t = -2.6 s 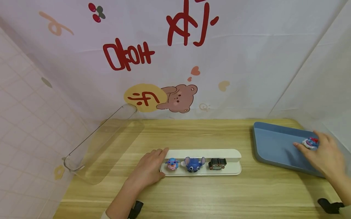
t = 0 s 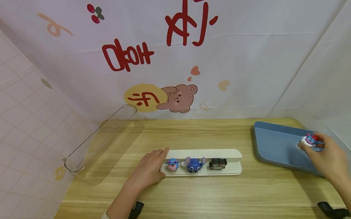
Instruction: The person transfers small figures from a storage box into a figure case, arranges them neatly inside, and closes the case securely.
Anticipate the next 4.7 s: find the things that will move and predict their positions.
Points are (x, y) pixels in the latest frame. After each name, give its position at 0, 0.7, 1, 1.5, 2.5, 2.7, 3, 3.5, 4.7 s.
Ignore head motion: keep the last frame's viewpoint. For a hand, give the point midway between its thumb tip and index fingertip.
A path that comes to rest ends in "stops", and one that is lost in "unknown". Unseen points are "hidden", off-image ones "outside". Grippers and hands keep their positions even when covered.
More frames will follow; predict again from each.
blue and white figurine with red hat: (309, 142) (299, 142) (295, 143) (285, 144) (263, 150) (260, 151) (255, 155) (247, 159) (235, 163)
right hand: (310, 141) (302, 142) (298, 143) (287, 145) (268, 151) (264, 154) (258, 159) (249, 162) (237, 165)

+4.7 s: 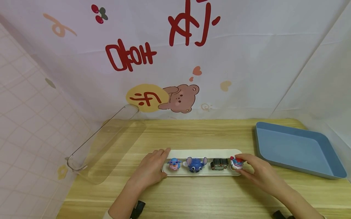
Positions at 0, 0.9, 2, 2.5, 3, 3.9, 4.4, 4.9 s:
left hand: (168, 163) (168, 163) (169, 163) (169, 163) (168, 163) (158, 153) (131, 141) (101, 140)
right hand: (239, 165) (236, 163) (249, 157) (244, 166) (244, 169) (241, 171) stops

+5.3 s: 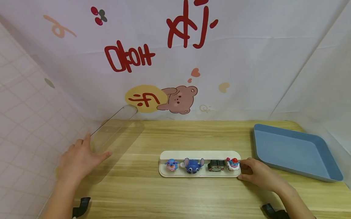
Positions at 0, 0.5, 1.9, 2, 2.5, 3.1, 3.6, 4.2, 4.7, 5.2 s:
clear plastic case cover: (106, 144) (110, 144) (127, 136) (131, 135) (146, 129) (165, 127) (182, 132) (197, 136) (206, 143) (210, 148)
left hand: (99, 144) (101, 146) (111, 139) (115, 137) (128, 132) (144, 131) (159, 135) (173, 139) (182, 143) (188, 147)

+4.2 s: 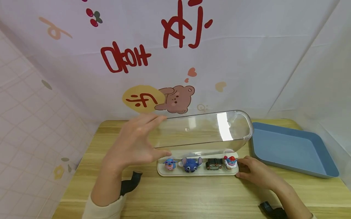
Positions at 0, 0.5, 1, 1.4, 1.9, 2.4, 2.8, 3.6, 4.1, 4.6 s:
clear plastic case cover: (193, 135) (202, 142) (206, 147) (207, 150) (206, 152) (205, 152) (204, 152) (203, 154) stops
left hand: (170, 138) (179, 142) (185, 146) (186, 148) (187, 150) (187, 151) (187, 150) (188, 151) (187, 153) (187, 154)

